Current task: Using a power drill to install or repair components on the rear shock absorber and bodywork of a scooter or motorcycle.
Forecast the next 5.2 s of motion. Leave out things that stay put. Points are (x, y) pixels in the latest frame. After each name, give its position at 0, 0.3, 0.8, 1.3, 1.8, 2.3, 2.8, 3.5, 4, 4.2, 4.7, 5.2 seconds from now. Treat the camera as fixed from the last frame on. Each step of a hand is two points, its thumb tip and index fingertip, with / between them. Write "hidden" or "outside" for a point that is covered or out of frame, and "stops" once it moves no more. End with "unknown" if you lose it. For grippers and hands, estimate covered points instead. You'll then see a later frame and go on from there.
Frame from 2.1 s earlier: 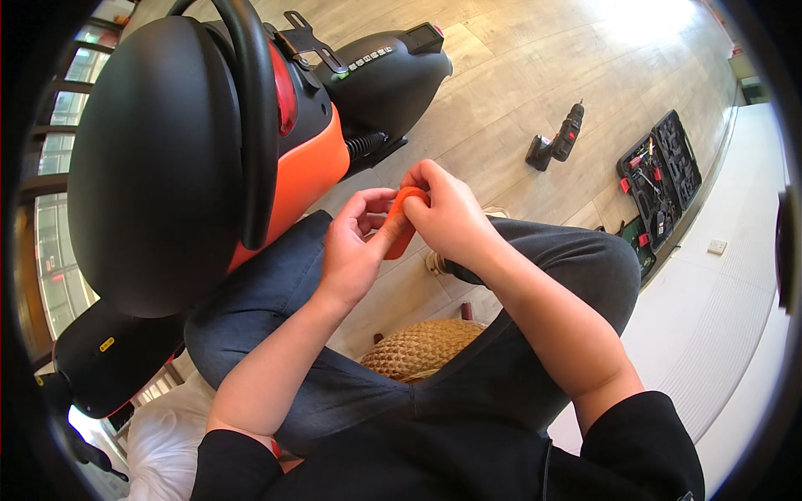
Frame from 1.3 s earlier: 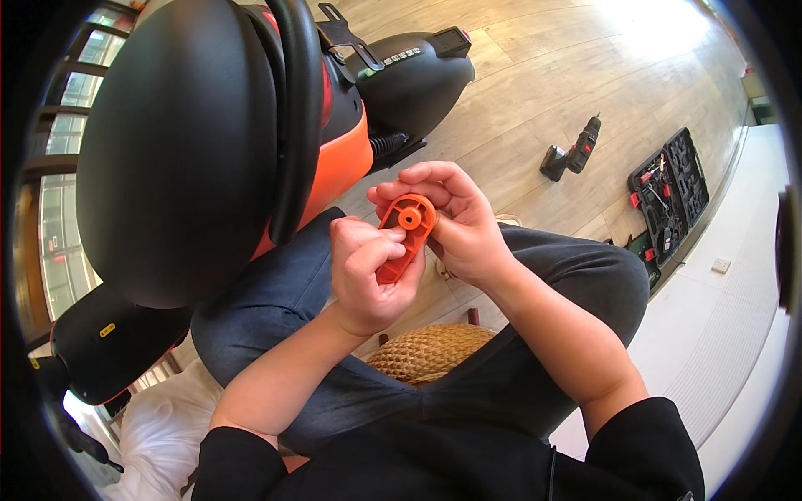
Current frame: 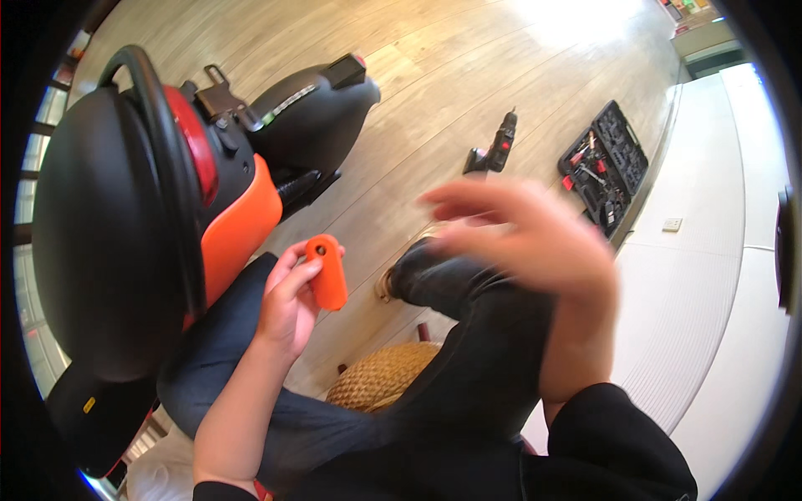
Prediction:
orange plastic cover: (326, 272) (334, 273) (354, 252) (340, 220) (328, 211) (331, 212) (331, 215) (344, 219) (351, 213) (344, 206) (333, 412) (322, 422)
black cordless drill: (496, 149) (496, 149) (499, 133) (543, 235) (451, 318) (440, 311) (447, 304) (408, 296) (410, 249) (415, 258) (389, 484) (380, 463)
left hand: (315, 261)/(322, 240) (322, 266)/(328, 247) (350, 245)/(349, 223) (339, 225)/(330, 193) (331, 217)/(320, 183) (335, 222)/(324, 189) (338, 227)/(319, 182) (349, 228)/(339, 211) (351, 220)/(335, 201) (349, 220)/(332, 196) (311, 387)/(307, 401) (310, 402)/(308, 417)
right hand: (455, 210)/(447, 179) (516, 190)/(528, 168) (484, 148)/(493, 140) (482, 261)/(490, 233) (426, 342)/(424, 306) (422, 342)/(418, 305) (418, 345)/(418, 306) (436, 294)/(423, 267) (433, 247)/(398, 219) (450, 259)/(406, 220) (420, 420)/(410, 398) (399, 398)/(397, 382)

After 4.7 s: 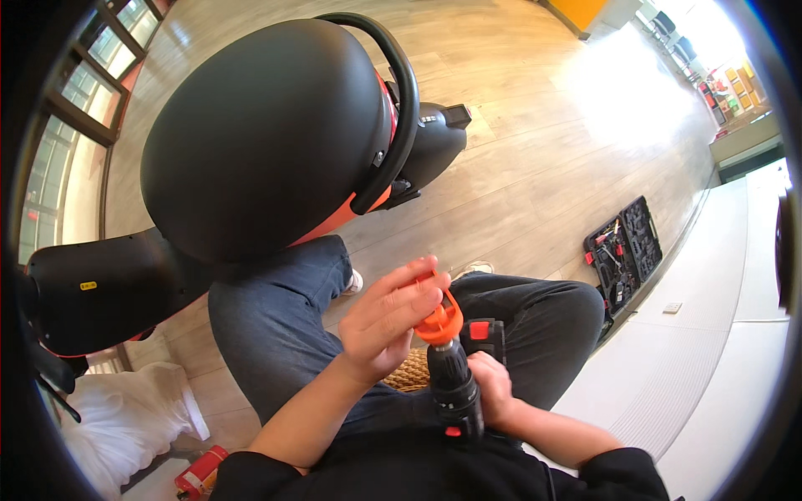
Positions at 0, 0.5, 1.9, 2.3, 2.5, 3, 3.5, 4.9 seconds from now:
orange plastic cover: (439, 311) (430, 316) (432, 311) (431, 293) (417, 261) (399, 247) (398, 239) (404, 209)
black cordless drill: (459, 386) (451, 379) (447, 374) (446, 362) (442, 345) (428, 337) (584, 208) (492, 236)
left hand: (418, 298)/(437, 286) (421, 303)/(427, 303) (423, 304)/(432, 297) (424, 299)/(426, 276) (414, 278)/(411, 248) (402, 252)/(390, 232) (397, 237)/(389, 231) (400, 212)/(395, 211)
right hand: (451, 389)/(454, 359) (435, 368)/(441, 351) (435, 367)/(443, 351) (436, 362)/(442, 339) (439, 350)/(436, 326) (426, 359)/(430, 323) (558, 223)/(562, 201) (474, 243)/(477, 235)

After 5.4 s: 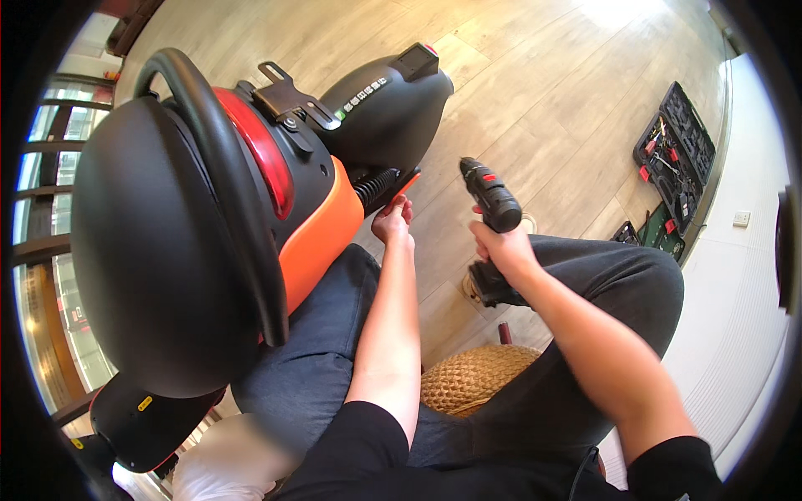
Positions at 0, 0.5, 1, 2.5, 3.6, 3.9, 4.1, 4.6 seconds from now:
black cordless drill: (494, 210) (437, 265) (423, 251) (424, 245) stops
left hand: (402, 195)/(398, 196) (388, 196)/(388, 204) (376, 199)/(378, 200) (378, 198)/(382, 200) stops
right hand: (473, 230)/(476, 213) (427, 273)/(415, 263) (412, 260)/(400, 252) (415, 253)/(410, 248) stops

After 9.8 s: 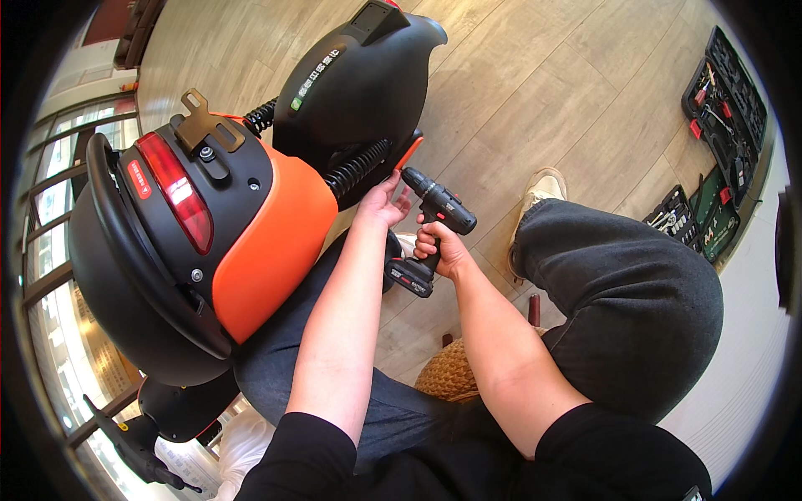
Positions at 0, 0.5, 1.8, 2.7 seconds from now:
black cordless drill: (435, 214) (435, 214) (436, 213) (483, 188)
left hand: (394, 169)/(395, 170) (394, 170)/(395, 170) (394, 169)/(395, 170) (457, 343)/(437, 310)
right hand: (424, 226)/(422, 221) (424, 226)/(422, 220) (424, 225)/(423, 221) (462, 197)/(456, 185)

